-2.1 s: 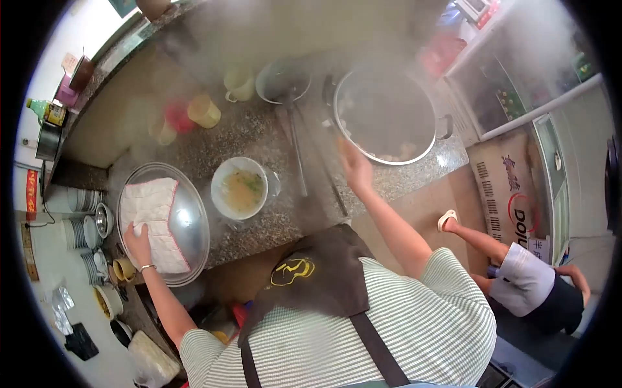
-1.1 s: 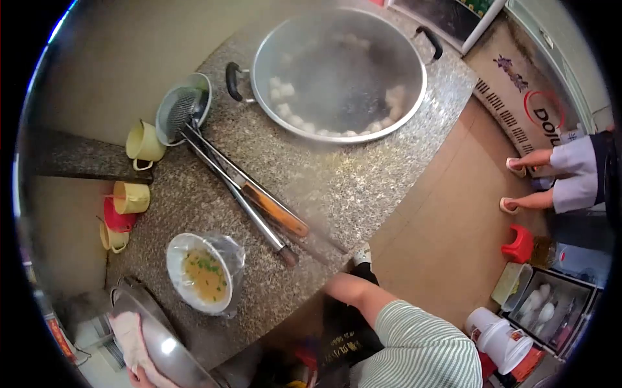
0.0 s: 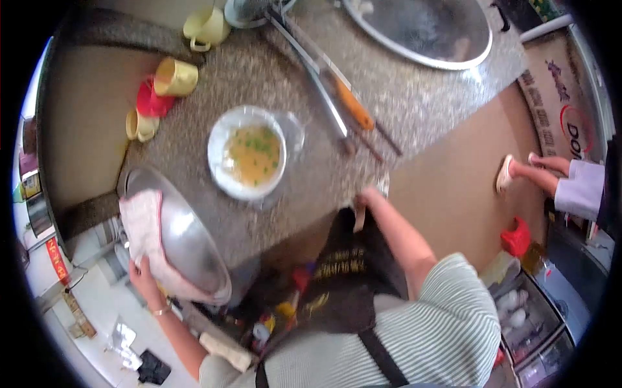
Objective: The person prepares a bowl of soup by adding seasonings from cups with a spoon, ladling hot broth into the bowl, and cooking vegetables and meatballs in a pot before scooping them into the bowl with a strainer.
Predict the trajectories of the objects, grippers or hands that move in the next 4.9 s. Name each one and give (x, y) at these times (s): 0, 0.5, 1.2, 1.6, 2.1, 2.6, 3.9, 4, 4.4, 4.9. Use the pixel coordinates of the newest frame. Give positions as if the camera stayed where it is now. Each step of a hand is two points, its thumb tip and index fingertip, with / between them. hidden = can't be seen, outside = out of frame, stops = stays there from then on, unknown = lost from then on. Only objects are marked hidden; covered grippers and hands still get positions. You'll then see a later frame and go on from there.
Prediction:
round metal pot lid: (177, 237) (174, 228) (176, 236) (176, 240) (171, 220) (170, 212) (175, 195) stops
white cloth with pink trim: (151, 242) (151, 234) (152, 243) (153, 247) (152, 224) (158, 212) (163, 194) stops
wire strainer with wooden handle: (316, 53) (316, 53) (316, 53) (316, 53) (316, 53) (316, 53) (454, 72) (452, 77) (502, 61) (511, 35)
small lettuce leaf: hidden (441, 36) outside outside hidden hidden hidden hidden hidden hidden
bunch of lettuce leaves: hidden hidden hidden hidden (395, 210) outside (406, 14) stops
left hand: (144, 260)/(140, 254) (138, 251)/(129, 247) (148, 258)/(137, 249) (149, 261)/(138, 254) (143, 241)/(133, 236) (151, 223)/(138, 220) (155, 207)/(142, 210) (157, 206)/(145, 209) (164, 252)/(156, 256) (246, 238)/(235, 241)
right hand: (346, 188)/(344, 188) (490, 98)/(473, 78) (313, 188)/(314, 184) (316, 188)/(316, 183) (426, 210)/(415, 196) (499, 5)/outside (473, 109)/(469, 94) (471, 113)/(467, 102) (527, 91)/(518, 78) (542, 61)/(530, 43)

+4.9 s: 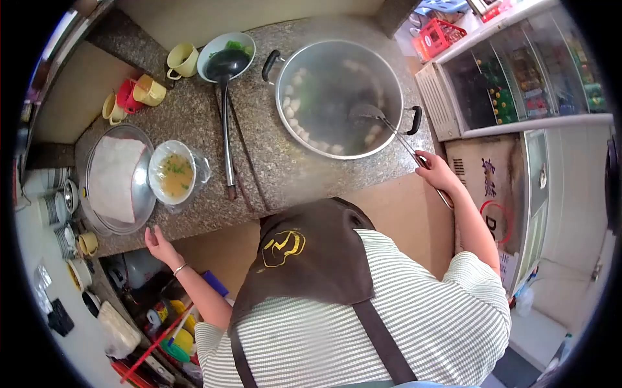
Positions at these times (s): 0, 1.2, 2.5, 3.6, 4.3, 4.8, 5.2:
wire strainer with wooden handle: (401, 142) (368, 144) (335, 115) (346, 153) (360, 156) (372, 130) (374, 138)
batch of pale meatballs: (294, 116) (294, 116) (319, 79) (307, 125) (317, 131) (332, 90) (343, 102)
left hand: (155, 228)/(149, 227) (188, 271)/(183, 270) (197, 276)/(192, 275) (204, 268)/(199, 267) (208, 266)/(203, 265) (214, 250)/(210, 250) (259, 255)/(258, 256)
right hand: (418, 170)/(416, 151) (383, 153)/(383, 156) (340, 124)/(338, 129) (368, 161)/(365, 166) (391, 166)/(385, 170) (396, 154)/(383, 149) (390, 158)/(380, 154)

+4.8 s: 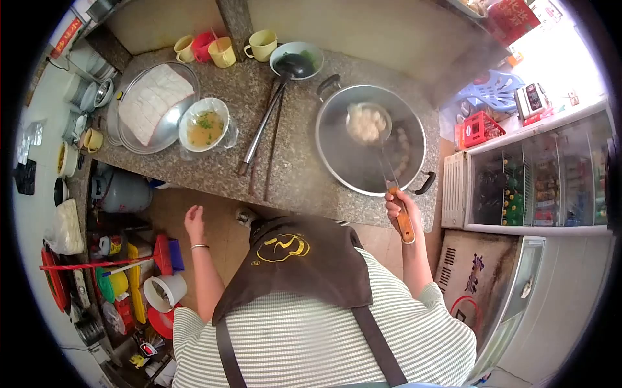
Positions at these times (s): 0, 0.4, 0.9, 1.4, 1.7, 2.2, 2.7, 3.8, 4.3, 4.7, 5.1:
wire strainer with wooden handle: (386, 170) (384, 178) (265, 147) (204, 149) (235, 127) (358, 181) (381, 169) (385, 151) (386, 169) (360, 175) (280, 163)
batch of pale meatballs: (367, 124) (372, 139) (256, 101) (205, 122) stops
left hand: (200, 207)/(196, 206) (235, 240)/(233, 241) (208, 227)/(208, 228) (196, 242)/(196, 242) (195, 237)/(195, 238) (214, 198)/(215, 199) (224, 208)/(223, 209) (240, 226)/(239, 226) (240, 249)/(239, 248) (248, 282)/(248, 282) (254, 302)/(254, 301)
right hand: (399, 193)/(389, 186) (392, 197)/(385, 192) (287, 184)/(283, 180) (213, 184)/(217, 162) (237, 181)/(246, 158) (364, 192)/(358, 183) (386, 169)/(380, 169) (388, 166)/(383, 169) (395, 187)/(386, 185) (376, 193)/(371, 190) (302, 182)/(299, 184)

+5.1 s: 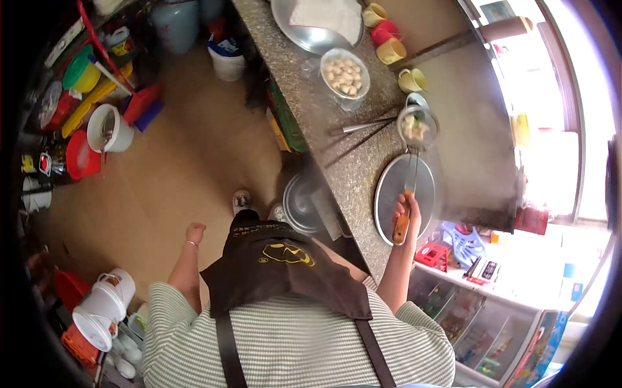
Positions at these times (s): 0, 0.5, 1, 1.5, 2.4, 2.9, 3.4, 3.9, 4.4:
wire strainer with wooden handle: (411, 173) (376, 129) (429, 208) (429, 241) (430, 218) (434, 205) (444, 179) (444, 203) (440, 212)
black ladle with steel handle: (379, 121) (379, 121) (379, 121) (379, 121) (379, 121) (402, 118) (436, 172) (425, 202) (424, 209)
left hand: (206, 226)/(204, 226) (236, 228)/(233, 228) (327, 222)/(326, 224) (339, 212)/(342, 212) (349, 166)/(346, 164) (393, 126)/(389, 122) (418, 168)/(418, 165) (419, 115)/(424, 114) (425, 112)/(426, 111)
right hand: (412, 195)/(407, 194) (368, 150)/(378, 136) (432, 235)/(427, 230) (423, 263)/(427, 255) (418, 244)/(428, 236) (410, 213)/(414, 211) (427, 173)/(427, 174) (428, 193)/(428, 197) (427, 201)/(426, 205)

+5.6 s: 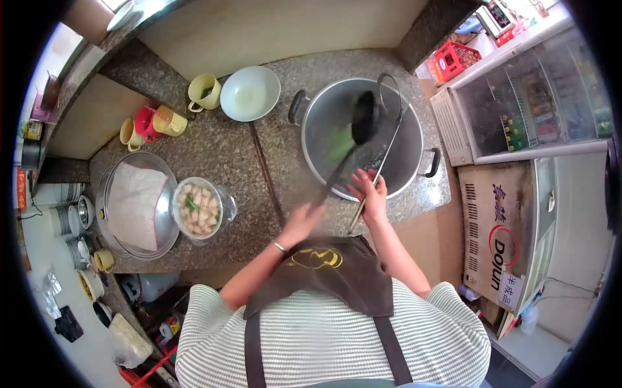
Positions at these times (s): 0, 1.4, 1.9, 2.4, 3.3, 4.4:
wire strainer with wooden handle: (387, 150) (373, 195) (372, 170) (372, 145) (377, 172) (400, 177)
black ladle with steel handle: (345, 160) (259, 148) (262, 158) stops
bunch of lettuce leaves: (366, 109) (366, 109) (366, 109) (366, 109) (363, 127) (369, 107)
wilted green leaves: (339, 144) (339, 144) (339, 144) (339, 144) (358, 146) (383, 130)
left hand: (322, 209)/(319, 211) (273, 171)/(274, 173) (262, 205)/(258, 198) (250, 225)/(248, 219) (259, 236)/(258, 230) (302, 269)/(297, 263)
right hand: (364, 177)/(368, 174) (373, 196)/(372, 205) (381, 167)/(369, 166) (384, 145)/(373, 143) (382, 180)/(374, 183) (404, 209)/(396, 200)

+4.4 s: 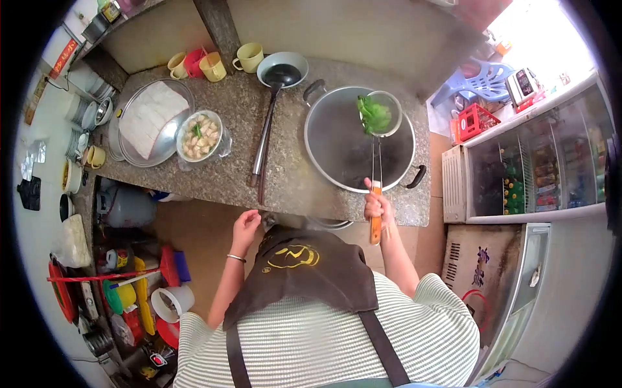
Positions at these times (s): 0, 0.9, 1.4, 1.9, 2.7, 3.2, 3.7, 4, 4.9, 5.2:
wire strainer with wooden handle: (377, 160) (317, 155) (327, 162) (312, 163) (195, 157) (254, 133) (344, 152) (368, 146) (346, 147) (353, 145)
bunch of lettuce leaves: (374, 114) (312, 131) (322, 134) (322, 134) (195, 131) (201, 134) stops
wilted green leaves: (373, 116) (322, 133) (329, 137) (327, 136) (196, 133) stops
left hand: (259, 218)/(258, 212) (194, 204)/(195, 200) (189, 206)/(190, 201) (185, 205)/(186, 201) (182, 217)/(183, 213) (185, 212)/(186, 209) (201, 206)/(202, 203) (216, 202)/(216, 200) (193, 190)/(192, 189) (153, 149)/(151, 146)
right hand: (373, 192)/(368, 181) (326, 164)/(313, 159) (331, 175)/(328, 175) (310, 174)/(307, 176) (202, 192)/(207, 175) (248, 175)/(256, 160) (344, 164)/(352, 152) (371, 161)/(375, 151) (351, 159)/(350, 161) (343, 171)/(354, 164)

